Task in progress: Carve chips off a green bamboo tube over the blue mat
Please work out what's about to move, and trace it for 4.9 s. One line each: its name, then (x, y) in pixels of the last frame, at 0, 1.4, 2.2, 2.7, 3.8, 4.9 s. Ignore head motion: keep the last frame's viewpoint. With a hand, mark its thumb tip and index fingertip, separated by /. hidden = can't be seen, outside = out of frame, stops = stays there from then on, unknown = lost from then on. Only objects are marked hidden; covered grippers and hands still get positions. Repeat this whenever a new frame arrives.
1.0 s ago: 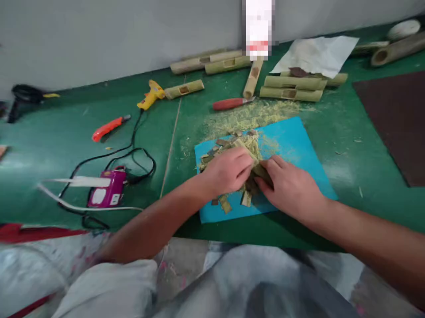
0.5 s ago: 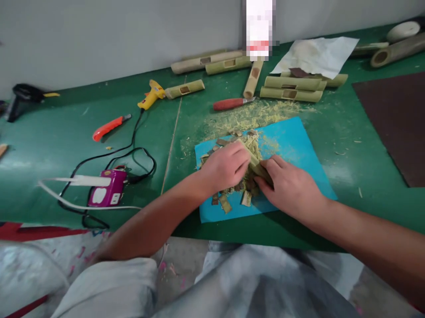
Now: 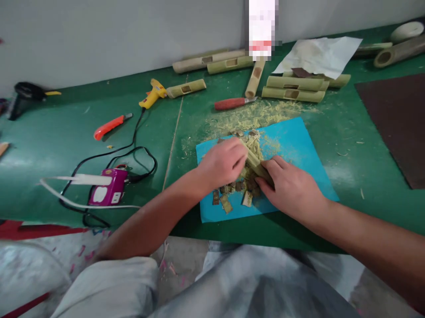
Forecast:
left hand: (243, 151)/(240, 158) (242, 152)/(237, 158) (241, 148)/(237, 156) (242, 149)/(237, 157) (250, 162)/(244, 168) (249, 160)/(243, 167)

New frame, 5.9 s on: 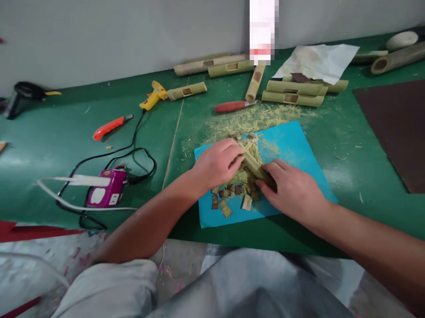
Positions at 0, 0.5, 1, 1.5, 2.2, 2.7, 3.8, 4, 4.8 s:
left hand: (240, 155)/(243, 154) (234, 147)/(239, 145) (235, 146)/(234, 138) (242, 152)/(244, 147) (239, 150)/(242, 146) (251, 159)/(251, 159) (246, 157)/(246, 158) (246, 156)/(244, 158) (234, 144)/(235, 142)
right hand: (261, 180)/(263, 177) (264, 176)/(266, 173) stops

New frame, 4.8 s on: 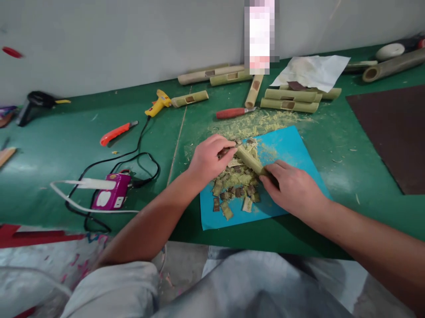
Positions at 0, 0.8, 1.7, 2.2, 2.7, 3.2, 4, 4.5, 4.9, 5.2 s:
left hand: (234, 148)/(235, 146) (234, 151)/(236, 150) (235, 153)/(235, 155) (236, 153)/(236, 156) (229, 150)/(234, 147) (232, 160)/(234, 159) (233, 164)/(232, 163) stops
right hand: (263, 176)/(266, 179) (264, 176)/(266, 172) (263, 177)/(265, 175) (263, 177)/(266, 177) (268, 172)/(265, 165) (269, 172)/(264, 166) (269, 172)/(266, 166) stops

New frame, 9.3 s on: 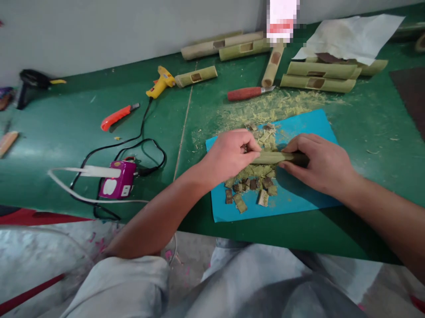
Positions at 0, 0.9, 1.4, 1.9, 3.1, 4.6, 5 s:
left hand: (249, 154)/(251, 156) (249, 155)/(249, 156) (251, 155)/(255, 153) (256, 155)/(260, 149) (253, 139)/(250, 144) (249, 151)/(249, 146) (247, 157)/(245, 154)

